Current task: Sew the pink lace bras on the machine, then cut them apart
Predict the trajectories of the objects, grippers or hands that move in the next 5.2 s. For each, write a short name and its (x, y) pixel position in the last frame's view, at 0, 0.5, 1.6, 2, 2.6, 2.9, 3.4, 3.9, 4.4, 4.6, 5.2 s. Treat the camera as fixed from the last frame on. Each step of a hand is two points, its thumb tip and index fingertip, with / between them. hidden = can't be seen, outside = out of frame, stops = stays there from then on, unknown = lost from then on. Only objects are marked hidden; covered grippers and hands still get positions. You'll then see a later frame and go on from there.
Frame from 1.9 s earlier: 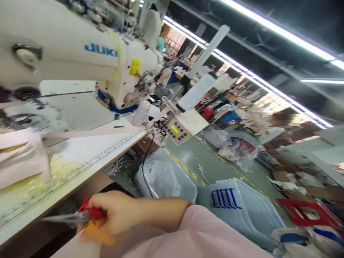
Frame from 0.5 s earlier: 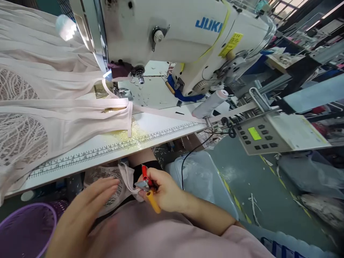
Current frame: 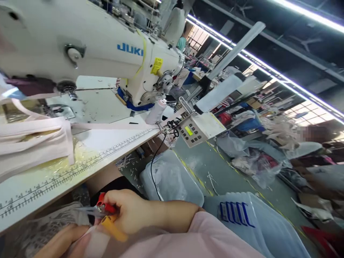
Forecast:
red and orange scissors: (102, 214) (115, 221) (122, 224) (123, 223) (126, 222) (124, 211) (111, 215) (110, 209) (124, 196) (131, 200) (133, 198)
pink lace bra: (56, 226) hidden (58, 239) (57, 238) (53, 241) (52, 241) (52, 239) (52, 246) (51, 252) (60, 242) (66, 233)
right hand: (84, 257)/(102, 219) outside/(123, 227) (127, 251)/(131, 218) (129, 249)/(131, 218) (123, 249)/(134, 221) (118, 237)/(135, 213) (95, 235)/(110, 221) (110, 208)/(122, 207) (119, 232)/(133, 197) (129, 237)/(140, 201) (132, 228)/(141, 200)

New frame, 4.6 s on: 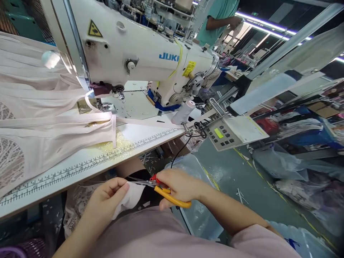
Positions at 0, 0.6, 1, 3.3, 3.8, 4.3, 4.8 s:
red and orange scissors: (156, 186) (157, 185) (160, 170) (122, 121) (141, 155) (156, 195) (144, 171)
pink lace bra: (110, 196) (114, 192) (120, 192) (126, 200) (126, 200) (126, 200) (132, 188)
pink lace bra: (35, 149) (35, 149) (35, 149) (10, 169) (13, 219) (101, 216) (100, 222)
left hand: (132, 184)/(130, 189) (134, 179)/(131, 186) (131, 178)/(127, 185) outside unknown
right hand: (154, 215)/(164, 189) (156, 210)/(165, 189) (148, 196)/(161, 179) (118, 128)/(127, 127) (126, 171)/(133, 165) (149, 204)/(153, 197) (145, 178)/(145, 174)

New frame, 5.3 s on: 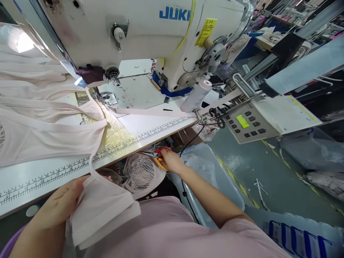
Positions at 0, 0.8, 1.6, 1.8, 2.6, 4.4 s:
red and orange scissors: (157, 156) (144, 168) (122, 182) (122, 183) (150, 188) (161, 184)
pink lace bra: (142, 174) hidden (140, 168) stops
pink lace bra: (102, 211) (111, 210) (85, 249) (84, 247) (116, 205) (128, 193)
left hand: (85, 177)/(105, 180) (109, 192)/(105, 207) (98, 212)/(81, 227) (96, 211)/(80, 227) (111, 192)/(97, 181) (127, 201)/(127, 171)
right hand: (160, 161)/(159, 157) (135, 190)/(138, 183) (125, 205)/(137, 178) (125, 206)/(138, 179) (137, 195)/(144, 190) (149, 188)/(155, 183)

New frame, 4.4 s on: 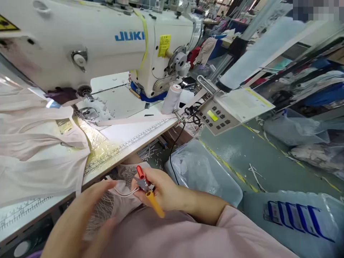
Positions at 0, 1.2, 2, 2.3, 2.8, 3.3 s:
red and orange scissors: (147, 188) (144, 189) (151, 188) (151, 188) (154, 187) (153, 186)
pink lace bra: (114, 204) (118, 206) (115, 210) (116, 210) stops
left hand: (113, 212)/(111, 182) (119, 198)/(121, 199) (121, 195)/(122, 210) (122, 194)/(122, 210) (127, 195)/(126, 211) (126, 195)/(123, 211)
right hand: (134, 195)/(140, 189) (132, 199)/(142, 188) (156, 215)/(163, 185) (155, 216)/(164, 186) (157, 215)/(166, 184) (152, 210)/(165, 184)

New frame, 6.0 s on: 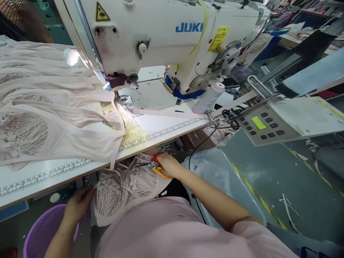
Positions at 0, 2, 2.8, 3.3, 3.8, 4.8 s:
red and orange scissors: (154, 164) (163, 202) (151, 178) (143, 182) (152, 179) (162, 177)
pink lace bra: (126, 190) (148, 173) (148, 173) (148, 173) hidden hidden
pink lace bra: (48, 138) (129, 200) (125, 222) (120, 226) (138, 206) (132, 196)
right hand: (158, 168)/(157, 165) (156, 218)/(162, 201) (155, 202)/(161, 177) (145, 200)/(155, 177) (142, 201)/(150, 193) (149, 188)/(157, 182)

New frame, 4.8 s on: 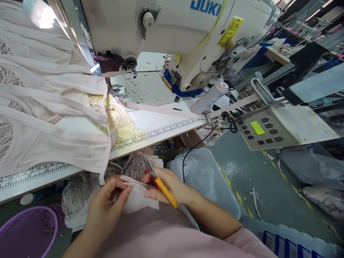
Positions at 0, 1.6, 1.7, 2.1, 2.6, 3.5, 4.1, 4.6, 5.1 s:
red and orange scissors: (157, 181) (170, 184) (164, 188) (171, 184) (162, 187) (164, 189) (168, 188) (169, 186) (169, 184)
pink lace bra: (121, 201) (135, 192) (144, 190) (141, 188) (136, 191) (125, 195) stops
right hand: (142, 195)/(152, 187) (156, 188)/(170, 183) (154, 192)/(167, 184) (155, 204)/(166, 183) (150, 200)/(167, 186) (163, 212)/(171, 194) (165, 205)/(176, 192) (168, 210)/(177, 193) (166, 199)/(178, 191)

